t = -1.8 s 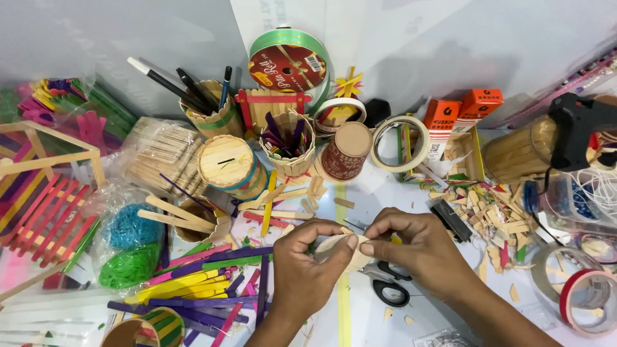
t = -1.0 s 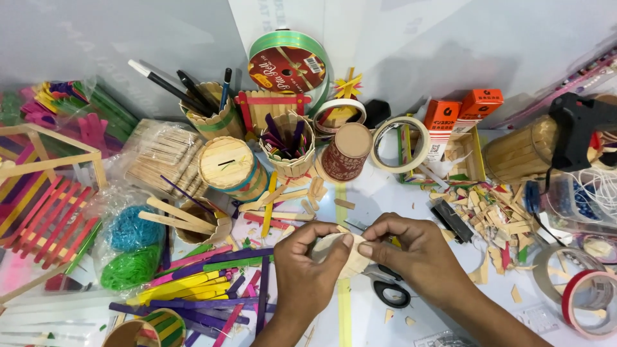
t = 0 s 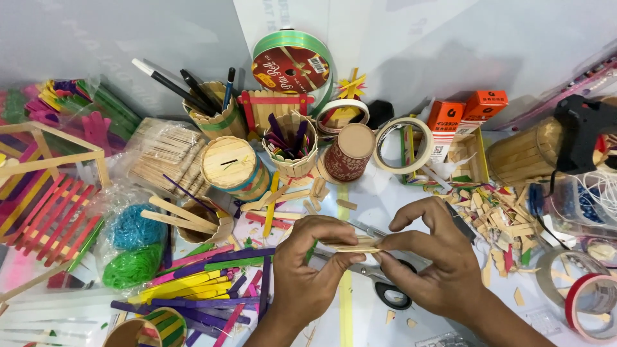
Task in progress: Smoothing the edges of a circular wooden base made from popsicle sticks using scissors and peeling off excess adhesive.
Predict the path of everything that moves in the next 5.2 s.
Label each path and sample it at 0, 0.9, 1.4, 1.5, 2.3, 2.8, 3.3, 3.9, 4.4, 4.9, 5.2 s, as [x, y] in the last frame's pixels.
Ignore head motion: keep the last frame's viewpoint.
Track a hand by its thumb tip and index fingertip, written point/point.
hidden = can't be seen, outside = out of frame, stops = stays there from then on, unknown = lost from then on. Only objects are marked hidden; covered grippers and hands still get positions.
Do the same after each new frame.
left hand: [363, 250]/[352, 233] [344, 237]/[336, 241] [351, 242]/[342, 241] [350, 242]/[343, 241] [369, 248]/[372, 242] [338, 237]/[357, 245] [345, 240]/[351, 244] [338, 244]/[345, 240] [347, 241]/[353, 249] [363, 249]/[357, 241] [358, 242]/[352, 238]
right hand: [380, 251]/[379, 244] [375, 246]/[389, 222] [372, 246]/[373, 238] [372, 248]/[373, 239] [373, 246]/[377, 247] [369, 249]/[373, 247] [362, 251]/[374, 237] [370, 249]/[370, 241] [363, 255]/[365, 248] [369, 251]/[369, 243] [373, 251]/[372, 245]

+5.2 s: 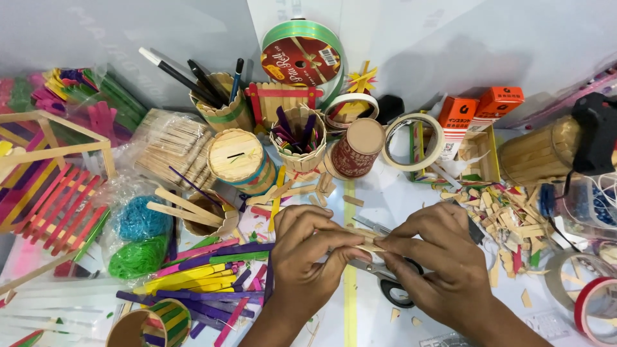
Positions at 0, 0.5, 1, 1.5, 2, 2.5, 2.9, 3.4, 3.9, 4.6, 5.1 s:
round popsicle-stick disc: [366, 241] [372, 245] [376, 244] [374, 240] [359, 246] [317, 233] [314, 227] [292, 223] [305, 233] [326, 249] [326, 250]
black-handled scissors: [382, 273] [382, 273] [382, 273] [382, 273] [382, 273] [382, 273] [373, 269] [396, 253] [381, 250] [365, 260] [367, 260]
left hand: [366, 241]/[360, 236] [355, 237]/[357, 240] [364, 242]/[358, 238] [313, 214]/[338, 209] [350, 228]/[347, 241] [336, 218]/[331, 219] [337, 221]/[331, 219] [311, 216]/[312, 211] [327, 226]/[327, 229] [351, 248]/[346, 246] [349, 249]/[342, 246]
right hand: [381, 250]/[380, 244] [397, 254]/[394, 248] [400, 251]/[396, 242] [395, 243]/[396, 238] [375, 256]/[378, 252] [391, 253]/[394, 245] [392, 293]/[371, 265] [433, 275]/[402, 257] [402, 289]/[385, 235] [391, 300]/[370, 254] [382, 292]/[371, 254]

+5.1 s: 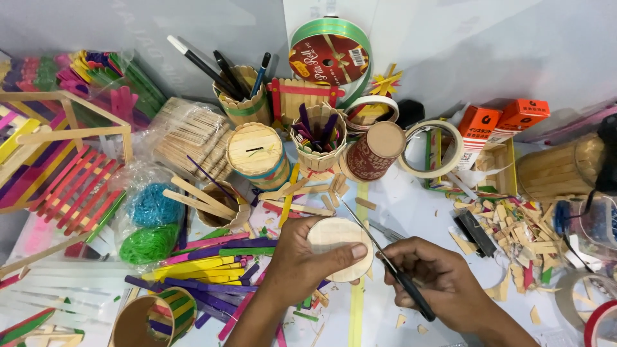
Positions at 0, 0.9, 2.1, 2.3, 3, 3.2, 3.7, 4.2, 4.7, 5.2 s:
round popsicle-stick disc: [340, 249] [334, 249] [331, 233] [330, 232] [337, 239] [338, 240] [339, 245] [336, 245] stops
black-handled scissors: [387, 261] [382, 257] [395, 250] [392, 243] [382, 257] stops
left hand: [364, 250]/[356, 246] [359, 251]/[348, 250] [351, 233]/[341, 227] [348, 226]/[334, 204] [352, 225]/[346, 221] [354, 227]/[348, 227] [358, 231]/[354, 236] [355, 230]/[352, 234] stops
right hand: [392, 296]/[382, 256] [390, 296]/[381, 254] [391, 296]/[391, 246] [387, 289]/[396, 245] [381, 302]/[376, 242] [382, 306]/[376, 243] [385, 301]/[378, 242] [381, 295]/[375, 242] stops

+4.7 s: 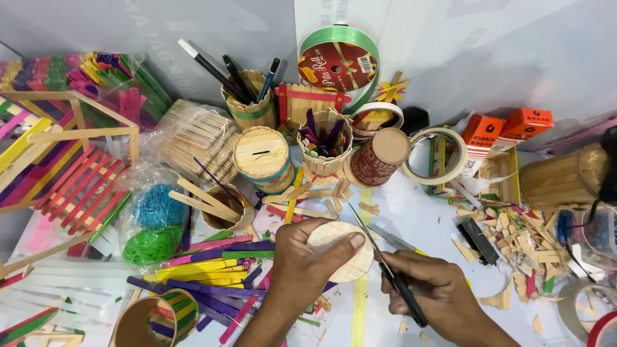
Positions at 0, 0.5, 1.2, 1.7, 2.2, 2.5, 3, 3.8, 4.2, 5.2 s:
round popsicle-stick disc: [340, 252] [339, 254] [337, 242] [331, 221] [332, 219] [335, 217] [341, 217] [375, 230] [383, 237] [371, 238]
black-handled scissors: [384, 264] [381, 266] [403, 251] [396, 249] [377, 281] stops
left hand: [361, 237]/[358, 238] [358, 239]/[356, 238] [350, 227]/[350, 231] [304, 206]/[334, 201] [303, 208]/[331, 214] [308, 206]/[338, 198] [315, 206]/[344, 209] [365, 231]/[365, 242] [374, 237]/[360, 261] [369, 232]/[360, 244]
right hand: [387, 298]/[379, 252] [385, 302]/[376, 249] [407, 294]/[394, 242] [401, 274]/[395, 244] [397, 297]/[384, 275] [392, 298]/[374, 273] [385, 304]/[376, 280] [421, 233]/[404, 221] [403, 242]/[404, 253] [390, 247]/[394, 249]

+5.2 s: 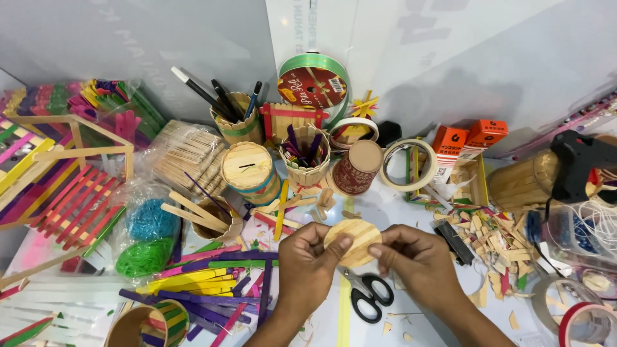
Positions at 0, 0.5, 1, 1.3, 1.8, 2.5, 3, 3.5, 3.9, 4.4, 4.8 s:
round popsicle-stick disc: [353, 242] [363, 242] [364, 236] [350, 250] [297, 216] [330, 228] [354, 246] [346, 238] [342, 235] [356, 248] [353, 268]
yellow utility knife: hidden hidden hidden hidden [392, 252] [406, 231] [412, 263] [398, 291] [394, 248] [391, 238] [387, 262]
left hand: [349, 235]/[342, 247] [362, 242]/[341, 260] [356, 239]/[343, 254] [354, 238]/[356, 237] [296, 207]/[293, 196] [339, 233]/[335, 219] [361, 252]/[353, 249] [349, 237]/[357, 231] [343, 231]/[354, 227] [356, 244]/[366, 238] [352, 245]/[359, 244]
right hand: [370, 250]/[374, 252] [375, 243]/[385, 255] [371, 243]/[388, 261] [370, 254]/[375, 267] [394, 252]/[399, 244] [398, 239]/[386, 213] [379, 261]/[376, 246] [377, 262]/[367, 247] [402, 237]/[382, 259] [398, 237]/[398, 265] [395, 268]/[375, 236]

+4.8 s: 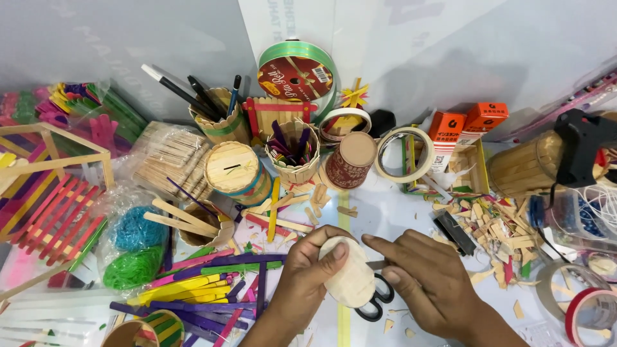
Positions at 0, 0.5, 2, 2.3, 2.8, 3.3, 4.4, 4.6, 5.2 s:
round popsicle-stick disc: [347, 271] [348, 258] [344, 252] [344, 249] [341, 260] [342, 256] [342, 262] stops
yellow utility knife: [382, 264] [381, 247] [403, 259] [406, 271] hidden hidden [391, 259] stops
left hand: [344, 247]/[352, 245] [356, 255]/[343, 244] [338, 240]/[325, 238] [352, 251]/[347, 241] [358, 262]/[351, 255] [358, 260]/[351, 251] [357, 256]/[352, 250] [357, 257]/[351, 251] [357, 254]/[358, 253]
right hand: [389, 270]/[368, 237] [389, 256]/[377, 236] [378, 256]/[372, 238] [376, 256]/[377, 245] [372, 268]/[371, 248] [377, 270]/[371, 246] [378, 261]/[375, 242] stops

